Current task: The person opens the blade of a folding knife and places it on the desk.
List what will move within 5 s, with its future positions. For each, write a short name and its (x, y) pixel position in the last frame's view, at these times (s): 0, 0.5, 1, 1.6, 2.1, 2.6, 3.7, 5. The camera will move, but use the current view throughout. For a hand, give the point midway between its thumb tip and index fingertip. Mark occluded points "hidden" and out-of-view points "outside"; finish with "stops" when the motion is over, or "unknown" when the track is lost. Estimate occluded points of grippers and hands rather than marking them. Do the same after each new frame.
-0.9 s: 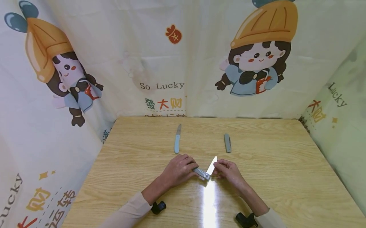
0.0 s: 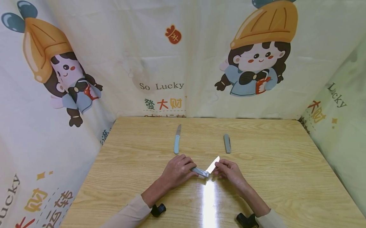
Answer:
grey-green folding knife: (203, 173) (202, 170) (200, 166) (200, 164) (201, 164) (202, 162) (196, 145) (196, 143)
left hand: (197, 173) (195, 171) (194, 169) (194, 168) (194, 168) (195, 168) (196, 153) (196, 148)
right hand: (215, 167) (217, 167) (217, 166) (218, 165) (218, 166) (217, 162) (214, 163) (209, 177)

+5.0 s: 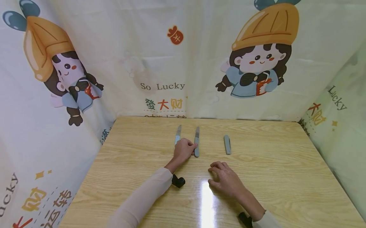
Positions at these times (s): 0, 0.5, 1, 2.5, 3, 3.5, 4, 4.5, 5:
grey-green folding knife: (227, 145) (227, 145) (227, 145) (227, 145) (222, 146) (213, 156) (205, 164) (204, 167) (202, 167)
left hand: (197, 148) (197, 146) (195, 149) (200, 162) (199, 159) (201, 157) (207, 162) (207, 165) (203, 165)
right hand: (209, 178) (209, 178) (214, 167) (229, 148) (223, 147) (215, 159) (206, 168) stops

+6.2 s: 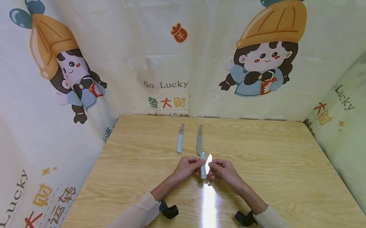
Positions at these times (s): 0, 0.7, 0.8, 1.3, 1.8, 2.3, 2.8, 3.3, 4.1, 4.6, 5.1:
grey-green folding knife: (204, 167) (203, 170) (202, 169) (202, 170) (202, 173) stops
left hand: (205, 164) (202, 164) (202, 163) (199, 165) (199, 162) (202, 177) (201, 178) (200, 178) stops
right hand: (208, 167) (210, 167) (210, 167) (212, 168) (212, 168) stops

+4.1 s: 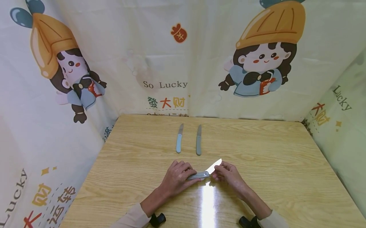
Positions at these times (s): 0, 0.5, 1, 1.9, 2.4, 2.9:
grey-green folding knife: (202, 175) (202, 174) (202, 174) (206, 173) (213, 156) (215, 145)
left hand: (198, 179) (197, 178) (199, 180) (207, 183) (204, 186) (205, 187)
right hand: (216, 171) (216, 172) (214, 169) (207, 175) (213, 156) (216, 145)

